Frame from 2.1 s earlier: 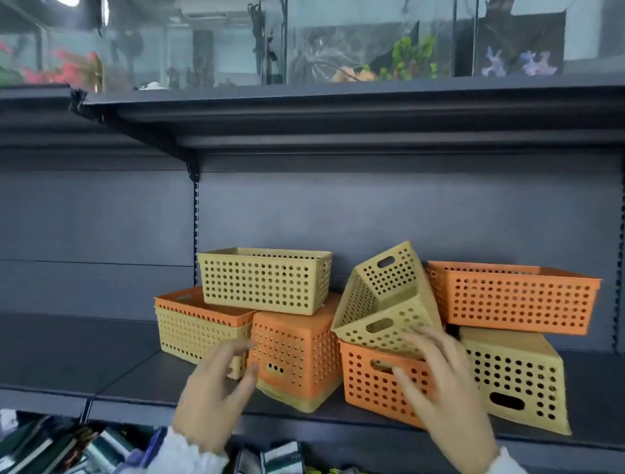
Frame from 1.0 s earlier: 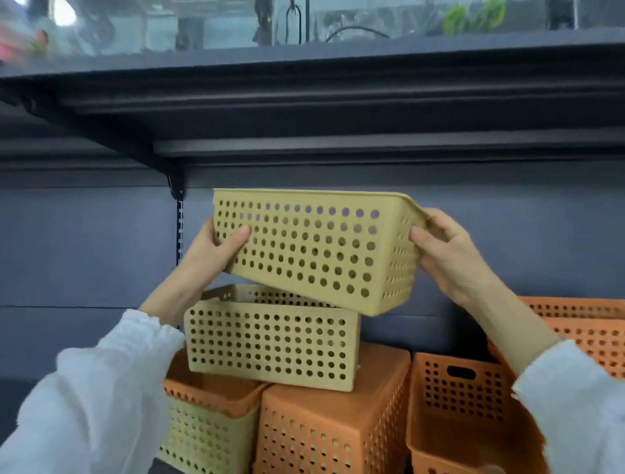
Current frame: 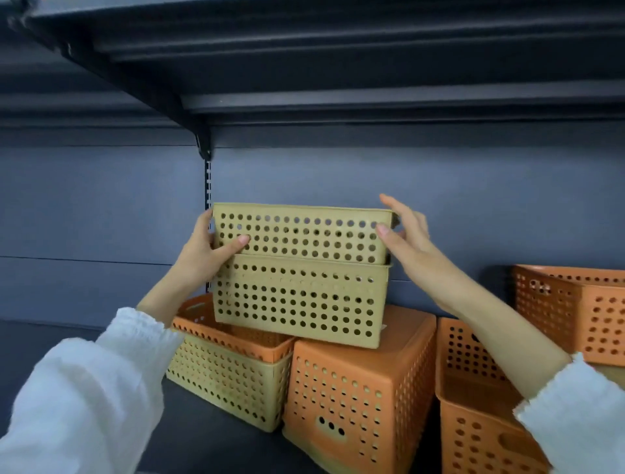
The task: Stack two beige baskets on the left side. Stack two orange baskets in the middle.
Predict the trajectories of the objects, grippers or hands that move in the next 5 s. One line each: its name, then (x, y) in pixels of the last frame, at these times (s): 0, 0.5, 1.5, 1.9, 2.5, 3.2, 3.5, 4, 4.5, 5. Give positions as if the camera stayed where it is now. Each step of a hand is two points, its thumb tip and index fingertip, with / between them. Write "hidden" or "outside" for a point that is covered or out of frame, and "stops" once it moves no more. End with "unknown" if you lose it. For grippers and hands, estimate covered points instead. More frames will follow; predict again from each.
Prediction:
beige perforated basket: (303, 237) (300, 253) (119, 250) (17, 274) (50, 317) (74, 315) stops
beige perforated basket: (301, 301) (300, 301) (118, 316) (11, 331) (49, 357) (68, 360) stops
orange perforated basket: (361, 391) (361, 391) (361, 391) (361, 391) (361, 391) (371, 389) (376, 381) (384, 304) (333, 262) (339, 277)
left hand: (251, 232)/(221, 208) (236, 271)/(208, 241) (33, 294)/outside outside (36, 353)/outside (251, 342)/(262, 338) (272, 346)/(276, 323) (360, 317)/(326, 253) (335, 252)/(341, 226) (345, 279)/(351, 263)
right hand: (377, 223)/(374, 196) (365, 254)/(369, 231) (214, 265)/(244, 232) (91, 277)/(140, 246) (179, 322)/(187, 320) (309, 396)/(316, 324) (320, 378)/(324, 312) (355, 283)/(374, 223) (327, 302)/(403, 210) (342, 359)/(369, 243)

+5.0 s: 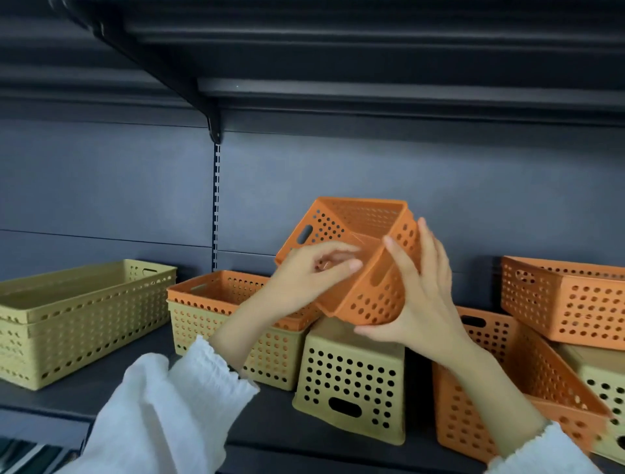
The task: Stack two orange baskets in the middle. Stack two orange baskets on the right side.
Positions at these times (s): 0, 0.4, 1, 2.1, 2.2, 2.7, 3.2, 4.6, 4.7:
orange perforated basket: (350, 260) (395, 273) (309, 252) (257, 285) (261, 283) (253, 281) stops
orange perforated basket: (513, 386) (513, 386) (513, 386) (513, 386) (513, 386) (513, 386) (555, 394) (488, 384) (488, 384)
orange perforated basket: (564, 301) (564, 301) (564, 301) (564, 301) (564, 301) (564, 301) (564, 301) (474, 303) (473, 309)
left hand: (359, 261)/(363, 247) (336, 262)/(295, 239) (257, 219)/(227, 210) (210, 295)/(195, 278) (215, 295)/(200, 274) (429, 362)/(425, 339) (487, 389)/(478, 384) (510, 287)/(467, 261) (510, 292)/(467, 266)
right hand: (354, 331)/(382, 230) (422, 327)/(480, 242) (346, 275)/(394, 217) (302, 294)/(307, 281) (307, 295)/(315, 281) (477, 368)/(470, 359) (560, 326)/(551, 306) (614, 307)/(599, 278) (605, 315)/(596, 288)

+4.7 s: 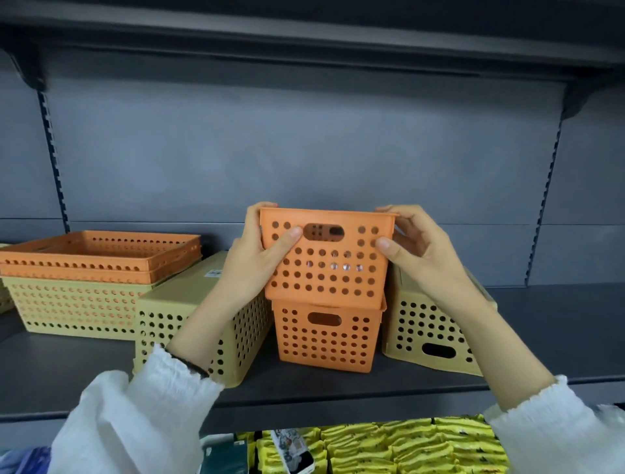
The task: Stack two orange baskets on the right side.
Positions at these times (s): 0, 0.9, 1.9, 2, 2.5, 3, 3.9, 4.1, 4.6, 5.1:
orange perforated basket: (96, 272) (96, 272) (96, 272) (96, 272) (90, 258) (112, 227) (342, 251) (355, 250) (333, 268) (337, 277)
orange perforated basket: (101, 251) (101, 251) (110, 251) (108, 250) (99, 226) (126, 179) (342, 197) (352, 200) (331, 229) (336, 248)
orange perforated basket: (327, 256) (333, 272) (337, 287) stops
left hand: (298, 229)/(280, 210) (308, 287)/(296, 260) (99, 276)/(96, 272) (98, 269)/(96, 265) (81, 229)/(82, 223) (81, 201)/(102, 191) (341, 256)/(315, 190) (340, 242)/(316, 202) (300, 256)/(292, 219) (296, 271)/(291, 236)
right hand: (373, 241)/(375, 219) (359, 275)/(352, 273) (127, 282)/(131, 251) (126, 277)/(136, 226) (120, 285)/(147, 197) (129, 229)/(169, 147) (344, 215)/(357, 202) (391, 205)/(403, 176) (386, 228)/(370, 222) (363, 259)/(355, 242)

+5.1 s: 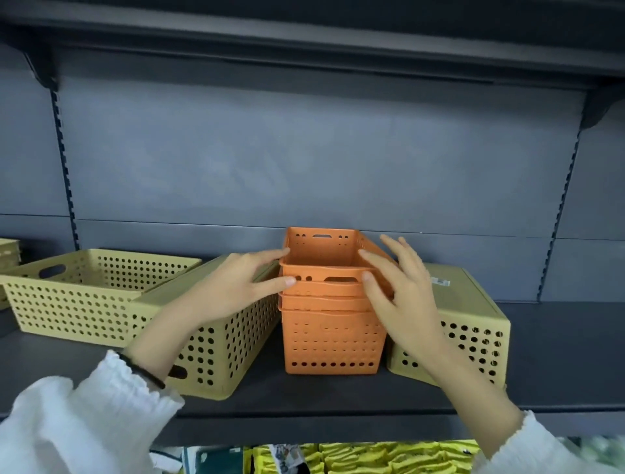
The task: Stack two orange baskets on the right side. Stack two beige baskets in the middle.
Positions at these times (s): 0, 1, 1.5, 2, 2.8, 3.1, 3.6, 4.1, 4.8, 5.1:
beige perforated basket: (93, 296) (93, 296) (93, 296) (93, 296) (93, 296) (93, 296) (93, 296) (95, 322) outside outside
beige perforated basket: (203, 327) (186, 307) (147, 269) (70, 234) (111, 246) (96, 248) (87, 265) (98, 272) outside outside
left hand: (297, 280)/(294, 243) (170, 320)/(179, 249) (126, 300)/(95, 233) outside (16, 219)/(6, 208) (35, 222)/(10, 212) (18, 254)/outside (17, 266)/(5, 262) outside outside
right hand: (367, 270)/(359, 251) (200, 310)/(232, 250) (140, 249)/(154, 188) (77, 208)/(35, 164) (152, 212)/(143, 204) (121, 211)/(114, 203) (140, 280)/(133, 275) (172, 273)/(165, 273) (106, 224)/(120, 222) (7, 186)/(21, 184)

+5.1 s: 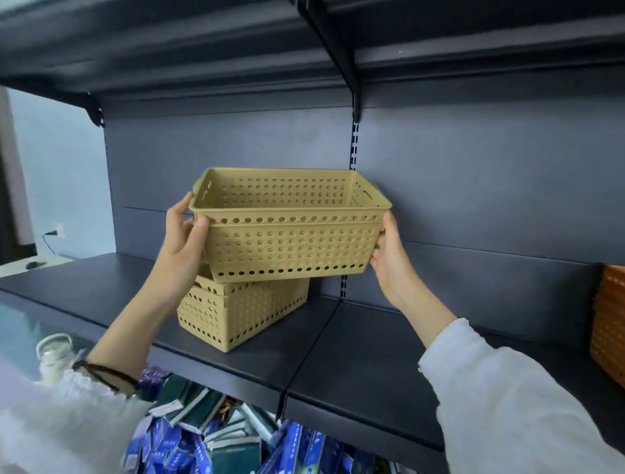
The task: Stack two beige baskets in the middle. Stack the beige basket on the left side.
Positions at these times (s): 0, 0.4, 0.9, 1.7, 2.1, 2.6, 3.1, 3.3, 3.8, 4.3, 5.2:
beige perforated basket: (234, 286) (234, 286) (234, 286) (234, 286) (339, 283) (399, 309) (406, 314) (425, 313) (445, 306) stops
beige perforated basket: (242, 313) (242, 313) (242, 313) (242, 313) (337, 311) (397, 343) (404, 349) (420, 349) (433, 339) stops
beige perforated basket: (291, 252) (260, 240) (280, 240) (323, 250) (324, 261) (388, 277) (404, 299) (424, 299) (453, 292) stops
beige perforated basket: (290, 195) (259, 197) (275, 201) (311, 212) (311, 230) (380, 237) (403, 270) (424, 270) (427, 265) stops
left hand: (205, 214)/(196, 191) (185, 231)/(167, 210) (211, 242)/(198, 226) (303, 260)/(258, 204) (298, 276)/(251, 234) (333, 262)/(285, 232) (343, 278)/(326, 259) (356, 275)/(345, 257) (489, 308)/(479, 279) outside outside
right hand: (382, 211)/(371, 208) (336, 189)/(332, 185) (358, 179)/(353, 177) (393, 199)/(381, 206) (396, 221)/(381, 226) (482, 253)/(468, 249) (508, 287)/(503, 265) (537, 291)/(526, 272) (580, 357)/(564, 343) outside outside

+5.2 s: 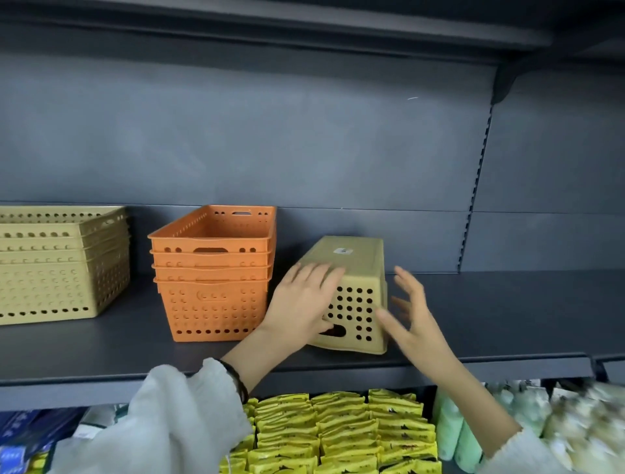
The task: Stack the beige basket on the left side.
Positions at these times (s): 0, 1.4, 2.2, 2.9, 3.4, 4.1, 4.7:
beige perforated basket: (57, 255) (57, 255) (57, 255) (22, 264) (24, 289) outside outside
beige perforated basket: (57, 289) (57, 289) (57, 289) (31, 299) (36, 330) outside outside
beige perforated basket: (57, 242) (57, 242) (57, 242) (17, 251) (18, 274) outside outside
beige perforated basket: (59, 222) (59, 222) (59, 222) (43, 240) (42, 259) outside outside
beige perforated basket: (347, 293) (51, 166) outside outside outside outside outside
left hand: (330, 326)/(339, 266) outside outside outside outside outside unknown
right hand: (376, 310)/(391, 267) (192, 164)/(197, 140) (24, 164)/(61, 147) (64, 215)/(67, 225) (85, 249)/(99, 237) outside outside

